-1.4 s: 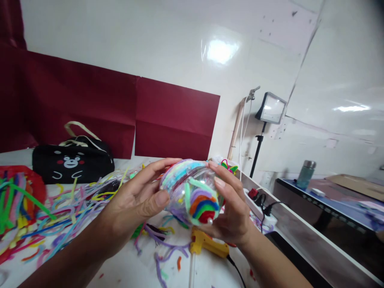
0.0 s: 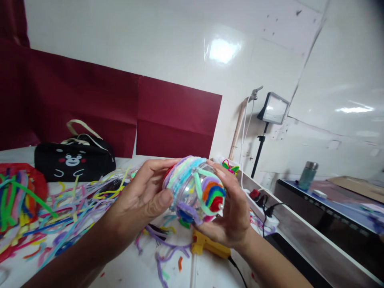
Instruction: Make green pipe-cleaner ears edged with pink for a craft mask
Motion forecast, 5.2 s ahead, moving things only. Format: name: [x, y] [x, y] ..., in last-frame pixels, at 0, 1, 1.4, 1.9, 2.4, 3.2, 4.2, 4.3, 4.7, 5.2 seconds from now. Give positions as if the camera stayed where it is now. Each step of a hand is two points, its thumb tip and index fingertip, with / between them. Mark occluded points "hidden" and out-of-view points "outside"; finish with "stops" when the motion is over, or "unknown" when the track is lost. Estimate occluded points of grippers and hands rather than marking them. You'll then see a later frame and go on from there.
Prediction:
clear ball mask decorated with pipe cleaners: [194, 190] [190, 189] [189, 188] [186, 188] [185, 185] [174, 177] [172, 170] [172, 171] [177, 181] [177, 179]
left hand: [176, 190]/[180, 165] [174, 192]/[176, 169] [176, 188]/[178, 160] [175, 190]/[183, 161] [175, 179]/[182, 158] [187, 187]/[171, 162] [168, 188]/[166, 154] [168, 191]/[167, 155] [176, 207]/[172, 158] [165, 192]/[176, 174]
right hand: [191, 224]/[220, 176] [194, 214]/[211, 173] [193, 214]/[210, 172] [193, 213]/[208, 173] [187, 208]/[200, 169] [176, 198]/[184, 162] [176, 195]/[193, 155] [177, 198]/[193, 158] [185, 206]/[198, 163] [183, 206]/[196, 162]

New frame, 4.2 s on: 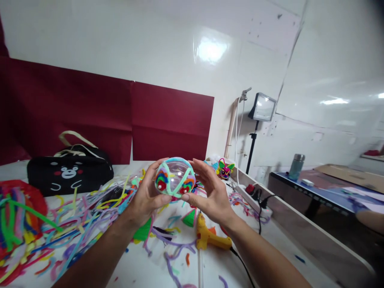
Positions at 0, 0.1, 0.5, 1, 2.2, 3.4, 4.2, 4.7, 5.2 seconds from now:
clear ball mask decorated with pipe cleaners: [175, 178] [176, 178] [181, 187] [180, 184] [183, 185] [183, 186] [175, 182] [171, 183] [168, 183]
left hand: [174, 194]/[168, 162] [174, 197]/[168, 163] [182, 210]/[174, 165] [170, 197]/[177, 179] [175, 183]/[181, 177] [177, 184]/[185, 179] [180, 188]/[169, 171] [177, 193]/[161, 168] [174, 193]/[162, 172]
right hand: [182, 200]/[193, 162] [183, 202]/[194, 164] [189, 208]/[199, 169] [188, 208]/[196, 168] [188, 201]/[191, 172] [187, 204]/[192, 173] [189, 194]/[193, 170] [197, 180]/[198, 170] [196, 182]/[195, 177]

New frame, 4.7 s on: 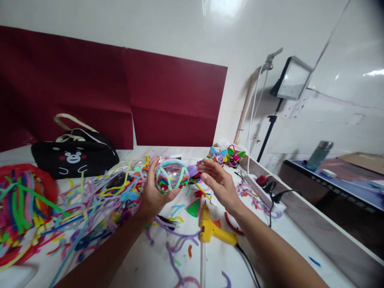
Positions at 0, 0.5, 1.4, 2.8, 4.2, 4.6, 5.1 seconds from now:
clear ball mask decorated with pipe cleaners: [172, 176] [168, 175] [161, 181] [160, 170] [161, 169] [178, 190] [183, 195]
green pipe-cleaner ear with pink edge: [194, 209] [194, 209] [194, 209] [193, 210] [189, 202] stops
left hand: [178, 188]/[159, 158] [175, 188]/[161, 162] [163, 190]/[159, 174] [165, 180]/[159, 163] [167, 179]/[159, 162] [182, 204]/[174, 177] [186, 208]/[181, 184]
right hand: [202, 176]/[202, 162] [200, 177]/[199, 170] [195, 192]/[194, 194] [195, 203]/[192, 206] [195, 196]/[195, 194] [199, 215]/[198, 202] [187, 212]/[192, 186]

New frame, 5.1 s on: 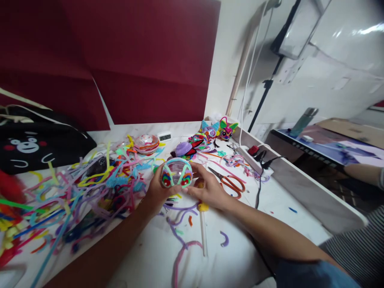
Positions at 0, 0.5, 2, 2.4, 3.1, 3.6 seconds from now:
clear ball mask decorated with pipe cleaners: [176, 174] [178, 176] [182, 183] [173, 174] [127, 150] [58, 114]
left hand: [181, 187]/[173, 164] [184, 189]/[174, 166] [189, 202]/[175, 165] [178, 187]/[166, 161] unknown
right hand: [183, 191]/[185, 164] [184, 193]/[187, 164] [193, 201]/[196, 170] [193, 196]/[197, 163] [196, 186]/[202, 195] [165, 199]/[168, 200]

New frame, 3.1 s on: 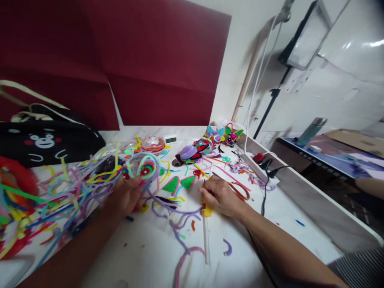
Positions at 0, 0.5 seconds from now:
clear ball mask decorated with pipe cleaners: [138, 150] [83, 115]
right hand: [201, 190]/[207, 199] [170, 201]/[172, 202]

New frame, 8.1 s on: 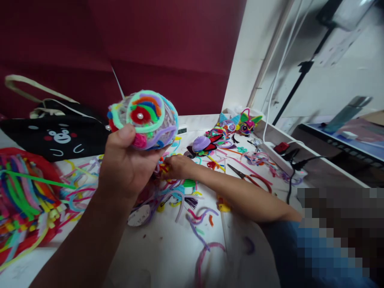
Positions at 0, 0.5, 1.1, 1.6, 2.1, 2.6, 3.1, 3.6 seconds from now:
clear ball mask decorated with pipe cleaners: [144, 121] [139, 120] [133, 119] [133, 118] [116, 111] [105, 108] [102, 107] [162, 136]
pale pink pipe cleaner: hidden hidden hidden hidden hidden hidden [181, 113] [188, 108]
tangle of multicolored pipe cleaners: [163, 184] [162, 182] [157, 183] [156, 183] [149, 183] stops
left hand: [139, 122]/[138, 121] [130, 120]/[131, 109] [130, 121]/[127, 110] [128, 119]/[124, 104] [106, 113]/[109, 100] [97, 108]/[92, 88] [95, 107]/[89, 88] [150, 137]/[161, 131]
right hand: [162, 179]/[166, 168] [172, 165]/[172, 169] [180, 159]/[177, 162] [185, 167]/[182, 161] [174, 153]/[170, 152] [158, 148]/[161, 144] [179, 125]/[180, 126] [184, 120]/[186, 120]

